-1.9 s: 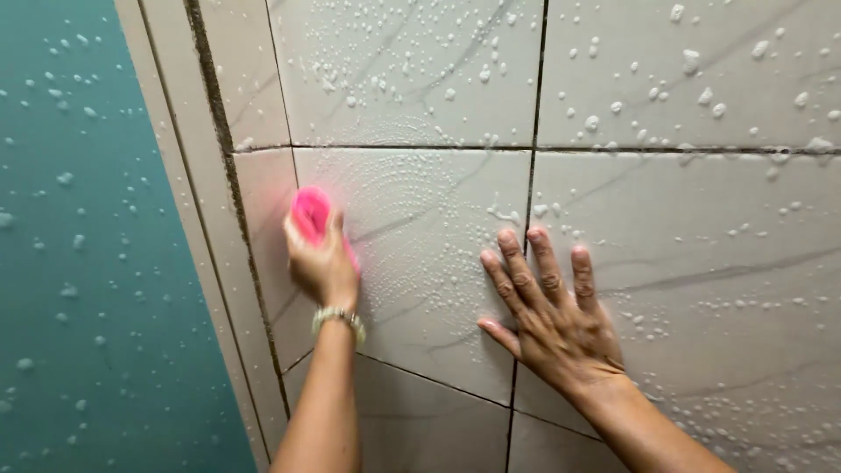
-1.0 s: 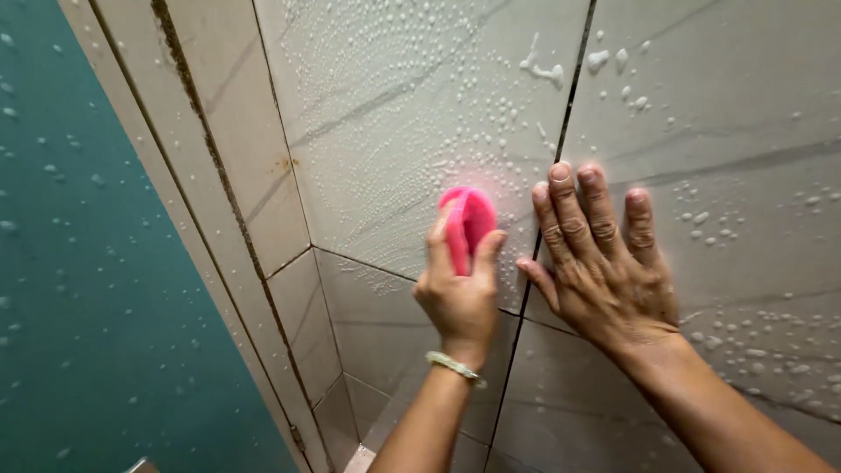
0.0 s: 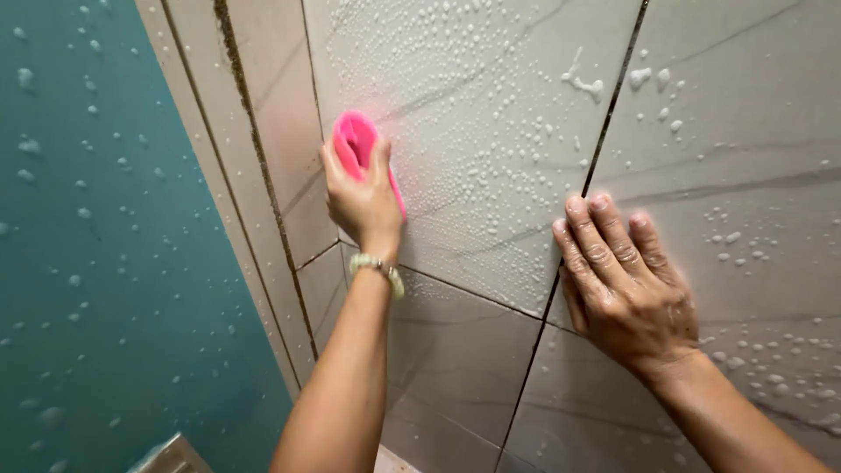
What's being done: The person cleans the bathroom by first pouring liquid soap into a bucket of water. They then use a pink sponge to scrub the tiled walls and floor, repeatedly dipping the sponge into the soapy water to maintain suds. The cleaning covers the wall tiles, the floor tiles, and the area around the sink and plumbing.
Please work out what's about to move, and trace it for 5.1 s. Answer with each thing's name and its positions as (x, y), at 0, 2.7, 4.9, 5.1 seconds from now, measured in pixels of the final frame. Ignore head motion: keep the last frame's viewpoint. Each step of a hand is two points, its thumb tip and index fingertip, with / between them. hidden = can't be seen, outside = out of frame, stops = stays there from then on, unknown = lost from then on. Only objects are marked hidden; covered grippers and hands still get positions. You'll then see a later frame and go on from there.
pink scrub brush: (365, 160) outside outside outside
left hand: (372, 154)/(336, 150) outside outside outside
right hand: (568, 253)/(559, 212) outside/(631, 447) (722, 390)/(705, 324) (745, 396)/(717, 347)

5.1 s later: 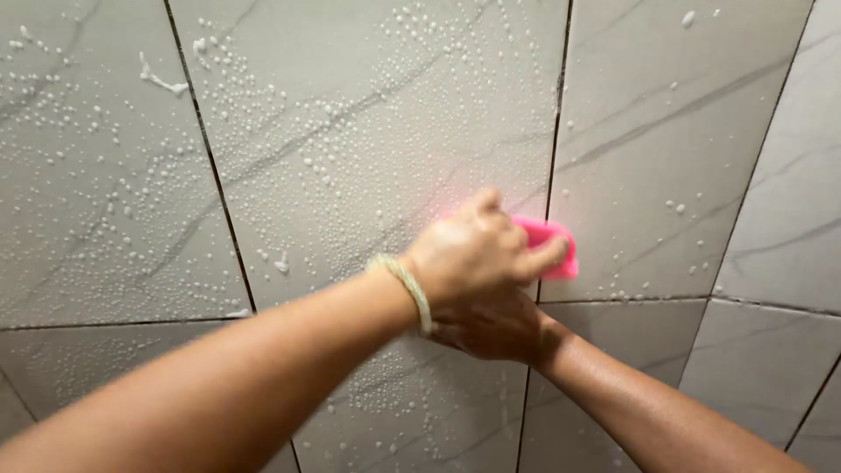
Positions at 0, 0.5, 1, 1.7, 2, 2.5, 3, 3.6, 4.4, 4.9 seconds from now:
pink scrub brush: (519, 247) (405, 277) (338, 288) (368, 197) (380, 83) (435, 119) (491, 156) (328, 276) (196, 319) (334, 266)
left hand: (519, 233)/(553, 220) (428, 269)/(450, 242) (354, 296)/(365, 265) (384, 211)/(353, 203) (391, 85)/(354, 44) (466, 71)/(478, 20) (503, 193)/(498, 137) (316, 285)/(328, 265) (217, 302)/(176, 304) (346, 281)/(333, 247)
right hand: (430, 332)/(395, 305) (448, 336)/(406, 320) (445, 346)/(401, 326) (435, 355)/(392, 339) (423, 360)/(384, 339) (424, 352)/(391, 327) (446, 371)/(413, 351) (432, 357)/(412, 309) (363, 365)/(336, 311) (376, 407)/(351, 369)

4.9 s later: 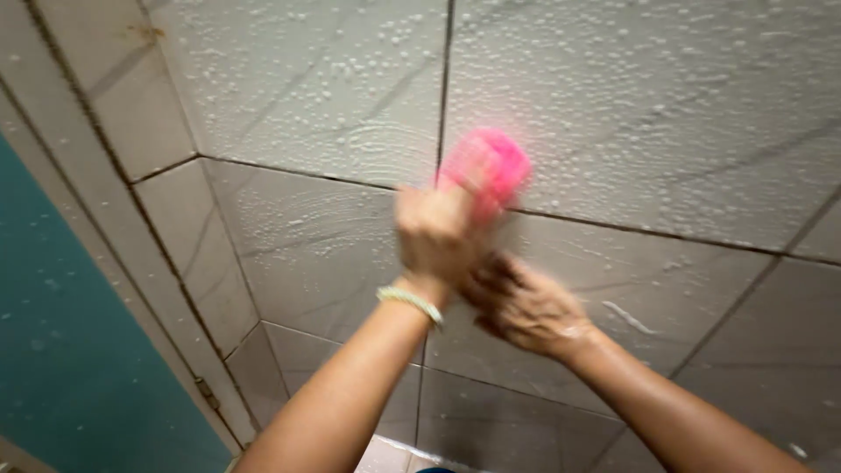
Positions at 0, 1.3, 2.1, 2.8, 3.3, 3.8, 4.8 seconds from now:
pink scrub brush: (480, 177) (585, 226) (586, 254) (564, 318) (597, 341) (643, 351) (610, 245)
left hand: (489, 197)/(486, 155) (572, 256)/(601, 226) (572, 306)/(573, 232) (482, 289)/(460, 224) (473, 283)/(457, 224) (473, 283)/(452, 222) (453, 278)/(453, 230)
right hand: (478, 324)/(457, 284) (625, 174)/(590, 138) (581, 282)/(583, 295) (524, 309)/(541, 322) (563, 333)/(581, 347) (615, 343)/(625, 356) (559, 247)/(584, 267)

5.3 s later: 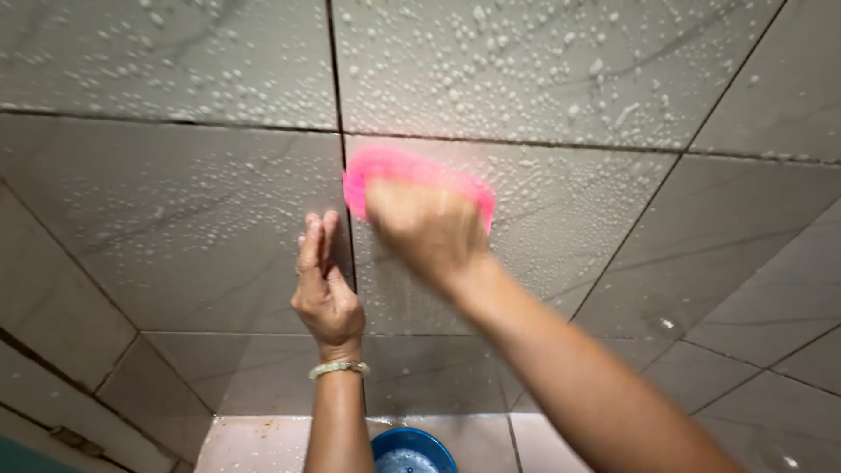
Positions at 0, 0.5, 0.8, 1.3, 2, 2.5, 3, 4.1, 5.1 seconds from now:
pink scrub brush: (418, 192) (437, 308) (489, 113) (531, 291) (528, 311) (475, 268) hidden hidden (358, 130)
left hand: (327, 260)/(318, 216) (326, 262)/(316, 219) (333, 259)/(320, 223) (342, 255)/(315, 216) (331, 258)/(305, 216) (328, 252)/(300, 208) (320, 186)/(285, 125) (242, 43)/outside outside
right hand: (387, 200)/(393, 211) (409, 319)/(413, 323) (438, 138)/(470, 161) (505, 305)/(515, 310) (499, 324)/(513, 327) (446, 253)/(460, 270) unknown

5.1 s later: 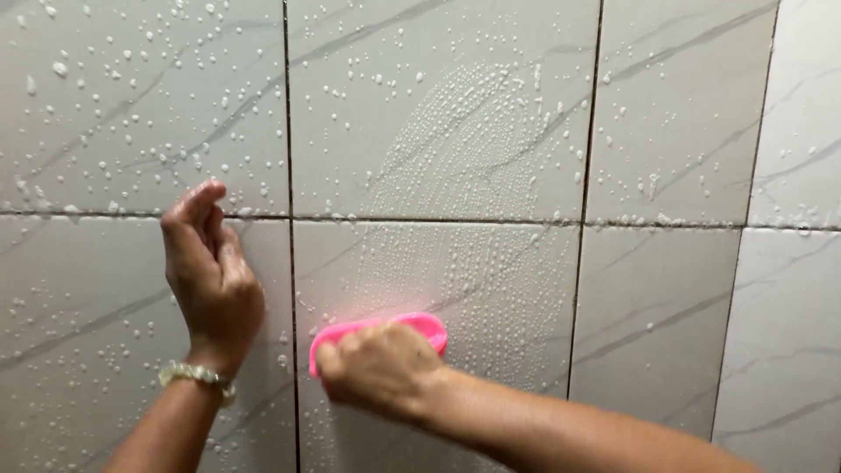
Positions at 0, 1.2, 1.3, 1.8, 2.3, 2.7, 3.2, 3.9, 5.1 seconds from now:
pink scrub brush: (378, 343) (308, 212) (343, 157) outside (215, 224) (230, 93) (216, 244) (173, 216) (247, 229)
left hand: (221, 231)/(212, 194) (180, 225)/(174, 196) (181, 231)/(175, 200) (177, 231)/(165, 196) (85, 296)/(54, 262) (50, 351)/(30, 316) (22, 353)/(4, 319) outside outside
right hand: (341, 335)/(353, 339) (262, 193)/(279, 194) (287, 148)/(313, 147) outside (156, 214)/(171, 210) (159, 88)/(197, 78) (166, 240)/(177, 235) (107, 214)/(117, 225) (190, 238)/(207, 240)

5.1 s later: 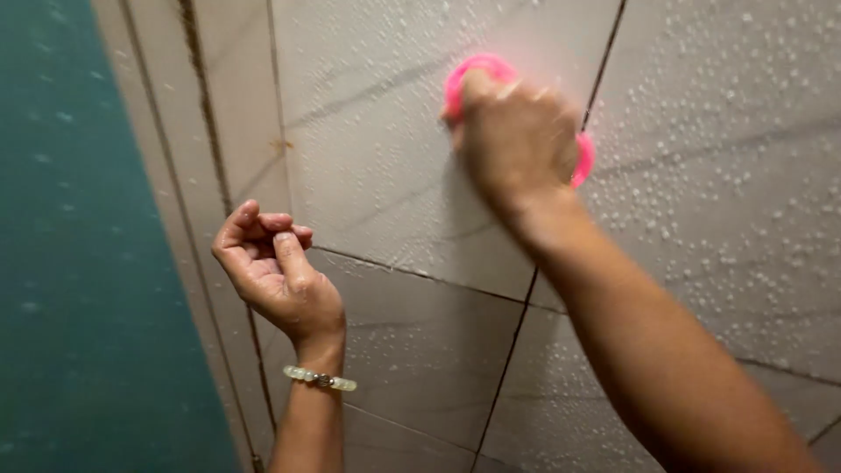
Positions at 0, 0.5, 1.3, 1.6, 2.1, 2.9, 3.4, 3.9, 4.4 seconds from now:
pink scrub brush: (516, 121) (452, 301) (407, 233) (404, 355) (411, 347) (493, 428) (617, 453) (729, 423) outside
left hand: (281, 234)/(254, 209) (325, 323)/(303, 309) (330, 319)/(311, 305) (327, 321)/(309, 307) (333, 325)/(318, 311) (372, 313)/(366, 297) (509, 326)/(511, 312) (597, 354)/(600, 344) (601, 364)/(610, 353)
right hand: (458, 124)/(471, 128) (417, 292)/(419, 295) (380, 238)/(380, 241) (366, 348)/(374, 346) (369, 352)/(383, 348) (468, 432)/(465, 427) (581, 439)/(589, 445) (698, 414)/(703, 429) outside

